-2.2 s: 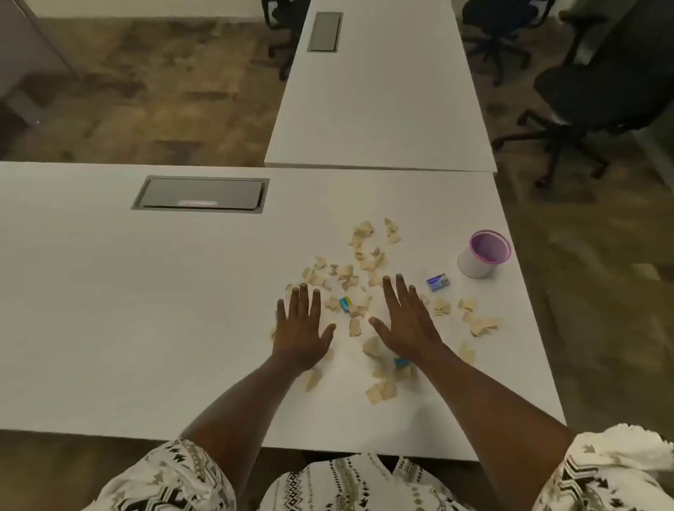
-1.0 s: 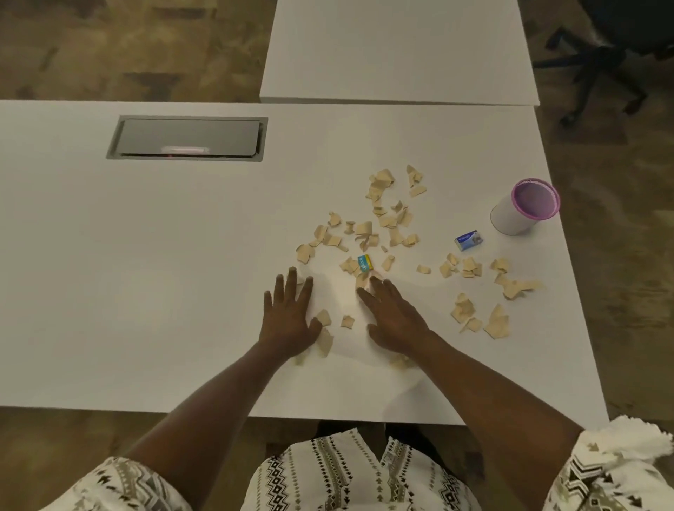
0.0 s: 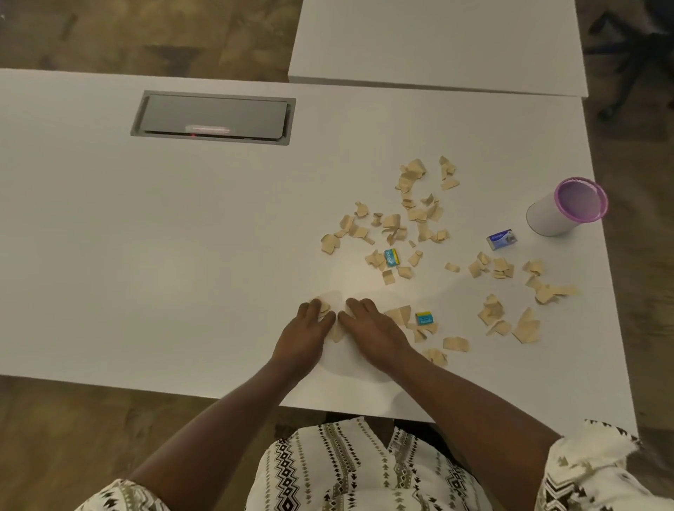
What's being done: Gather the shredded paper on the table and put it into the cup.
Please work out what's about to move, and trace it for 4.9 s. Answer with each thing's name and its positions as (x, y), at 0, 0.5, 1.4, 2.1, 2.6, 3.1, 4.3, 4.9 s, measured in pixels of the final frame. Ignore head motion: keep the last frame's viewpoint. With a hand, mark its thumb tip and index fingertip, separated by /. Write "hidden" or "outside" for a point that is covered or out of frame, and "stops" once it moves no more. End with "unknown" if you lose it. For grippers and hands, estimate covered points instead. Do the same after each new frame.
tan shredded paper scraps: (335, 321) (364, 320) (608, 194) (620, 180) (599, 201) (599, 201) (424, 320) (430, 322)
left hand: (326, 342)/(329, 315) (335, 314)/(336, 317) (535, 199)/(541, 201) (599, 184)/(600, 179) (587, 197)/(581, 192) (462, 299)/(457, 287) (377, 330)/(398, 301) (386, 317)/(388, 311)
right hand: (352, 328)/(343, 311) (373, 303)/(368, 305) (588, 204)/(586, 204) (603, 186)/(598, 181) (612, 212)/(604, 210) (517, 325)/(532, 301) (442, 328)/(438, 316) (433, 343)/(441, 309)

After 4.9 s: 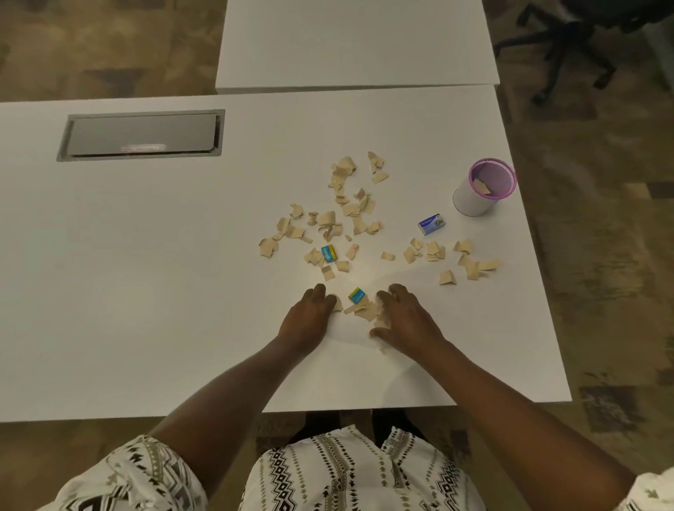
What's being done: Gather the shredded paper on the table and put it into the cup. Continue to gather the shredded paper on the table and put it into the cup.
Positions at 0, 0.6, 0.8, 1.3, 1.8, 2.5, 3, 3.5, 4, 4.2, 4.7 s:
tan shredded paper scraps: (366, 311) (374, 302) (409, 273) (462, 214) (495, 174) (495, 182) (495, 182) (430, 262) (405, 291) (407, 296) (418, 282)
left hand: (327, 312)/(330, 306) (330, 288)/(332, 288) (343, 271)/(346, 272) (422, 207)/(419, 221) (489, 164)/(485, 172) (475, 190)/(473, 188) (394, 288)/(383, 264) (393, 353)/(402, 304) (374, 334)/(393, 309) (379, 326)/(391, 307) (378, 281)/(388, 276)
right hand: (374, 331)/(380, 298) (407, 289)/(399, 286) (412, 268)/(409, 267) (469, 213)/(466, 213) (504, 178)/(497, 174) (513, 192)/(509, 191) (445, 291)/(461, 258) (431, 285)/(439, 241) (431, 287)/(419, 276) (433, 283)/(421, 276) (435, 269)/(430, 267)

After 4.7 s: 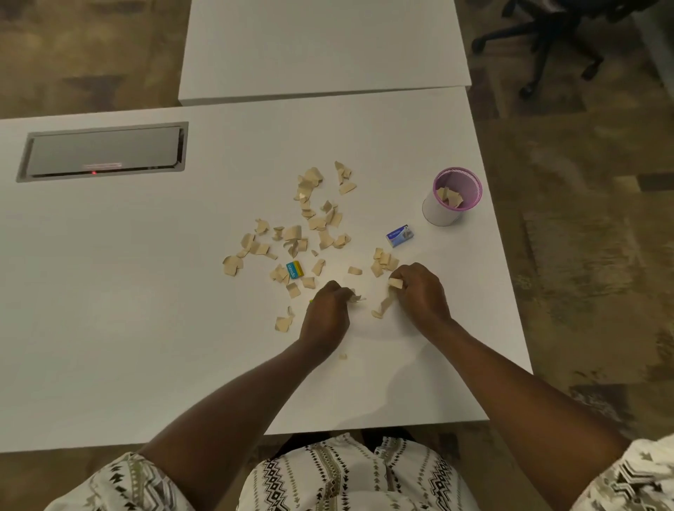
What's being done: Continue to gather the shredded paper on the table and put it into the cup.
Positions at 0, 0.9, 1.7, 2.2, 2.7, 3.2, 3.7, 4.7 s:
tan shredded paper scraps: (388, 295) (421, 231) (449, 200) (370, 274) (370, 274) (370, 274) (370, 274) (344, 297)
left hand: (340, 299)/(352, 293) (372, 228)/(372, 237) (455, 180)/(460, 176) (440, 167)/(450, 159) (356, 228)/(366, 225) (309, 322)/(306, 307) (338, 370)/(339, 343) (286, 329)/(298, 293)
right hand: (400, 285)/(395, 282) (438, 217)/(435, 215) (473, 195)/(469, 176) (483, 189)/(475, 176) (412, 244)/(413, 229) (374, 286)/(368, 271) (367, 330)/(358, 323) (347, 303)/(341, 297)

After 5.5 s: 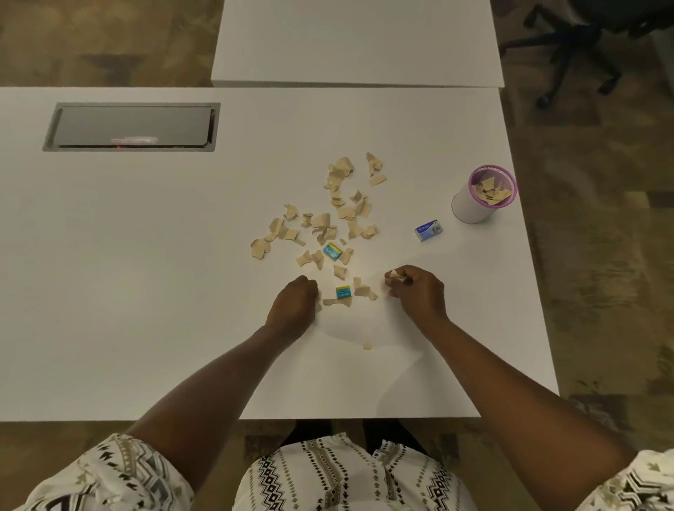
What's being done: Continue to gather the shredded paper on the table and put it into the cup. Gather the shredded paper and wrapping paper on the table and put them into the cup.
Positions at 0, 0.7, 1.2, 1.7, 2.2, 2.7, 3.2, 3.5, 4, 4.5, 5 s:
tan shredded paper scraps: (394, 278) (478, 207) (473, 196) (328, 224) (328, 224) (328, 224) (328, 224) (349, 259) (342, 264) (339, 273) (347, 266)
teal and yellow wrapper: (333, 251) (333, 251) (333, 251) (333, 251) (333, 251) (333, 251) (333, 251) (333, 247) (325, 257) (317, 267) (319, 263)
teal and yellow wrapper: (343, 292) (343, 292) (343, 292) (343, 292) (343, 292) (343, 292) (343, 292) (343, 292) (344, 283) (339, 279) hidden
left hand: (313, 293)/(313, 298) (441, 203)/(442, 209) (481, 177)/(486, 181) (456, 194)/(463, 192) (358, 268)/(360, 265) (333, 328)/(324, 327) (340, 315)/(333, 286) (331, 276)/(331, 249) (318, 266)/(324, 259) (308, 268)/(313, 259) (312, 266)/(313, 257)
right hand: (393, 281)/(389, 277) (491, 201)/(489, 202) (510, 180)/(503, 181) (484, 200)/(476, 197) (391, 298)/(379, 295) (368, 335)/(359, 331) (386, 290)/(391, 271) (371, 251)/(362, 225) (342, 284)/(341, 246) (348, 273)/(345, 277) (368, 269)/(358, 272)

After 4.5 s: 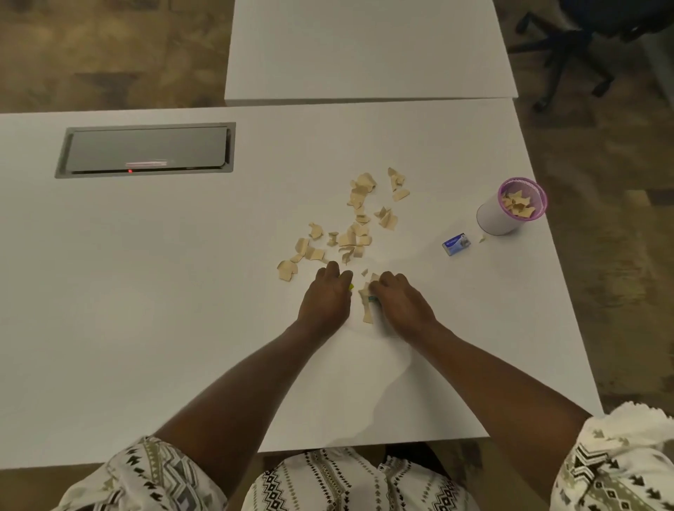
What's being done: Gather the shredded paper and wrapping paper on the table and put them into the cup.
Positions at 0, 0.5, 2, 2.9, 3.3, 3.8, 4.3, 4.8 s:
tan shredded paper scraps: (366, 290) (377, 283) (504, 194) (366, 234) (385, 287) (384, 300) (368, 293) (370, 284)
teal and yellow wrapper: (351, 288) (353, 283) (506, 197) (508, 202) stops
teal and yellow wrapper: (373, 298) hidden (522, 204) (511, 208) stops
blue and white wrapper: (456, 244) (456, 244) (456, 244) (456, 244) (447, 248) (400, 286) (392, 283) (384, 280)
left hand: (341, 288)/(345, 279) (347, 287)/(347, 278) (510, 193)/(510, 178) (428, 266)/(422, 248) (398, 301)/(365, 266) (389, 325)/(367, 282) (360, 303)/(360, 292) (356, 285)/(362, 290)
right hand: (382, 292)/(378, 295) (403, 288)/(393, 291) (527, 209)/(517, 191) (507, 206)/(505, 198) (468, 254)/(454, 235) (401, 317)/(385, 272) (386, 290)/(378, 284) (389, 277)/(384, 270)

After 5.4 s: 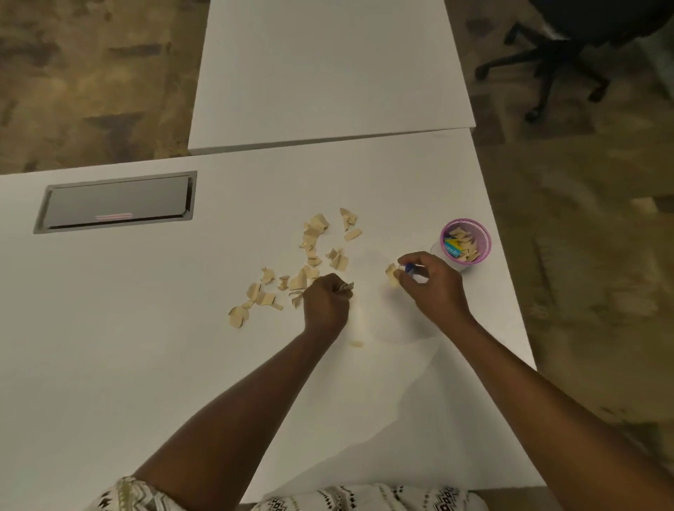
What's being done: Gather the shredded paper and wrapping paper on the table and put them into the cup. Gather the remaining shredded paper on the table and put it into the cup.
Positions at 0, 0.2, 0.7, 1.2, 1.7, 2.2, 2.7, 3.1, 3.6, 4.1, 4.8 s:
tan shredded paper scraps: (348, 289) (381, 257) (452, 225) (301, 279) (301, 279) (301, 279) (320, 280) (321, 274) (327, 296) (336, 320) (346, 314)
blue and white wrapper: (414, 270) (456, 250) (470, 240) (458, 237) stops
left hand: (338, 299)/(342, 300) (374, 269)/(376, 271) (451, 227)/(452, 234) (461, 224)/(463, 219) (353, 285)/(348, 274) (278, 312)/(239, 295) (318, 303)/(295, 277) (301, 287)/(286, 255) (322, 335)/(313, 290) (311, 332)/(312, 328) (304, 317)/(314, 314)
right hand: (400, 272)/(401, 262) (441, 252)/(445, 243) (469, 242)/(473, 225) (498, 249)/(491, 242) (410, 307)/(424, 274) (388, 292)/(411, 265) (334, 286)/(338, 253) (328, 254)/(315, 222) (345, 306)/(325, 281) (365, 319)/(356, 313) (375, 308)/(369, 305)

